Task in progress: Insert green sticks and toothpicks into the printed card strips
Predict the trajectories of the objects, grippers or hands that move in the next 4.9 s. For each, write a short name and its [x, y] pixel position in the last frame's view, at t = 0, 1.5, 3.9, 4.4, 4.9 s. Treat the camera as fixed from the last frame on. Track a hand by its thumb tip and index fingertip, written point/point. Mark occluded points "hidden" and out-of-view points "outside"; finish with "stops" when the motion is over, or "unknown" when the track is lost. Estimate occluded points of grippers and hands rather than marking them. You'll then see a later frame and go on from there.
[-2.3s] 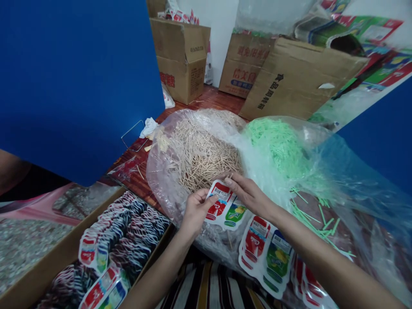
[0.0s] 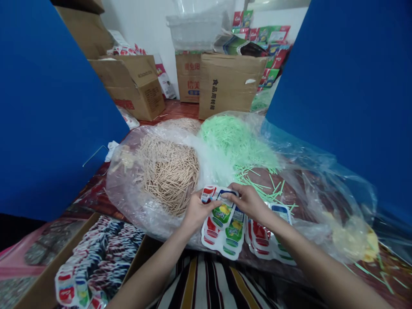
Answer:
red and green printed card pouch: [217, 207] [226, 217] hidden [218, 213] [220, 215]
left hand: [222, 200]/[218, 196] [232, 208]/[229, 208] unknown
right hand: [223, 194]/[229, 199] [261, 172]/[260, 173] unknown

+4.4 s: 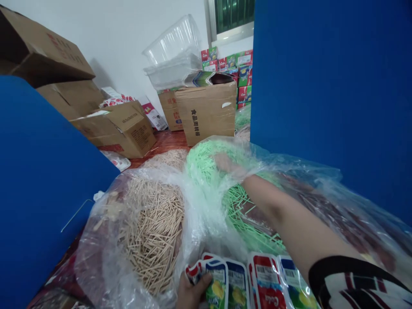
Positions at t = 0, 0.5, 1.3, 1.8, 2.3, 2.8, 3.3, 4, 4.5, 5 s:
red and green printed card pouch: [207, 284] [208, 290] [204, 290] [211, 306] outside outside outside [232, 298] [233, 303] [234, 293]
small bunch of green sticks: hidden hidden hidden hidden hidden hidden [271, 223] [273, 240] [255, 256] [245, 259]
left hand: [211, 271]/[209, 269] [212, 280]/[210, 271] [206, 281]/[206, 265] [216, 294]/[216, 290] [218, 302]/[218, 291] outside/[225, 301] [231, 305]/[228, 294] [234, 280]/[232, 271] [236, 286]/[234, 278] [238, 278]/[235, 267]

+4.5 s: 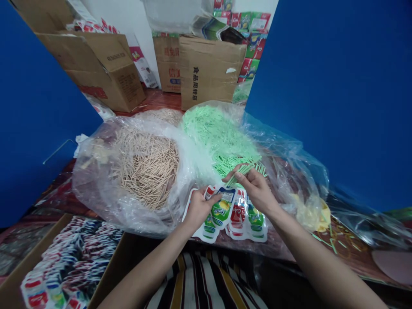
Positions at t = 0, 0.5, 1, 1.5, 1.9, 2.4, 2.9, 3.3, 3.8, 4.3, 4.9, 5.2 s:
red and green printed card pouch: [218, 204] [219, 199] [224, 194] [223, 196] [219, 199] [220, 198] [222, 201] [223, 207] [242, 225] [243, 210] stops
small bunch of green sticks: [243, 170] [235, 174] [236, 165] [232, 178] hidden hidden hidden hidden hidden hidden hidden hidden
left hand: [222, 195]/[220, 193] [224, 190]/[222, 188] [228, 185]/[227, 183] [227, 186]/[226, 183] [223, 187]/[223, 186] [223, 188]/[222, 189] [223, 194]/[223, 191] [220, 203]/[217, 199] [234, 232]/[233, 224] [194, 205]/[188, 205] [193, 209]/[193, 214] [194, 208]/[194, 214]
right hand: [238, 173]/[233, 174] [234, 174]/[229, 176] [244, 166]/[240, 157] [236, 181]/[227, 174] [232, 190]/[228, 181] [229, 197]/[231, 179] [228, 200]/[228, 184] [238, 195]/[235, 200] [257, 211]/[253, 208] [257, 195]/[257, 188] [205, 204]/[200, 203] [200, 201]/[199, 205]

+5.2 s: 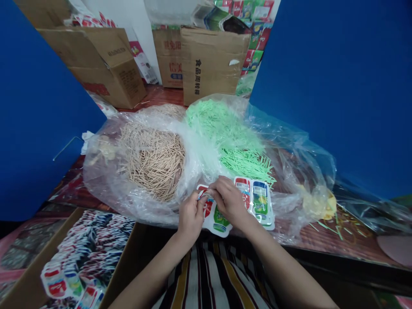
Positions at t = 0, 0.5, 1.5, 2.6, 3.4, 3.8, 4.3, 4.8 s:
red and green printed card pouch: [212, 203] [191, 204] [154, 210] [158, 207] [153, 202] [154, 202] [156, 200] [158, 201]
small bunch of toothpicks: hidden hidden hidden hidden hidden [170, 166] [166, 153] [161, 164]
left hand: [204, 197]/[204, 203] [196, 198]/[195, 204] [166, 196]/[169, 201] [162, 192]/[166, 199] [155, 190]/[159, 196] [155, 191]/[159, 195] [157, 188]/[161, 193] [159, 188]/[163, 192]
right hand: [210, 190]/[209, 194] [200, 191]/[203, 195] [167, 165]/[168, 166] unknown

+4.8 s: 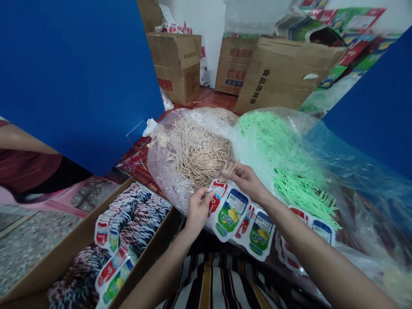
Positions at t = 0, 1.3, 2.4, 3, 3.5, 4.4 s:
red and green printed card pouch: [225, 208] [222, 212] [237, 213] [239, 217] [245, 217] [249, 217]
left hand: [214, 191]/[215, 196] [209, 198]/[209, 201] [226, 202]/[223, 203] [230, 204]/[225, 205] [236, 205]/[232, 208] [243, 220]/[242, 215]
right hand: [223, 172]/[222, 177] [216, 170]/[210, 164] [245, 185]/[247, 181] [242, 207]/[234, 195] [248, 212]/[243, 204] [251, 207]/[247, 191]

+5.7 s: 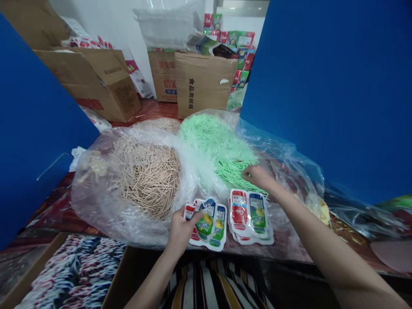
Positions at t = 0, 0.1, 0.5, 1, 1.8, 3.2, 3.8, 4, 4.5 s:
red and green printed card pouch: [200, 218] [201, 217] [198, 217] [196, 218] [200, 218] [204, 220] [210, 213] [211, 212] [212, 209]
small bunch of green sticks: hidden hidden hidden hidden hidden [246, 167] [240, 169] [235, 173] [222, 183]
left hand: [204, 214]/[200, 213] [205, 213]/[201, 213] [202, 211]/[199, 210] [200, 213]/[197, 211] [204, 213]/[201, 210] [208, 214]/[204, 211] [215, 206]/[212, 203] stops
right hand: [245, 176]/[244, 177] [245, 179]/[244, 178] [245, 180]/[246, 180] [242, 175]/[251, 177] [249, 173]/[254, 178] [241, 164]/[247, 172] [241, 162]/[237, 167] [234, 167]/[229, 173] [216, 185]/[211, 188]

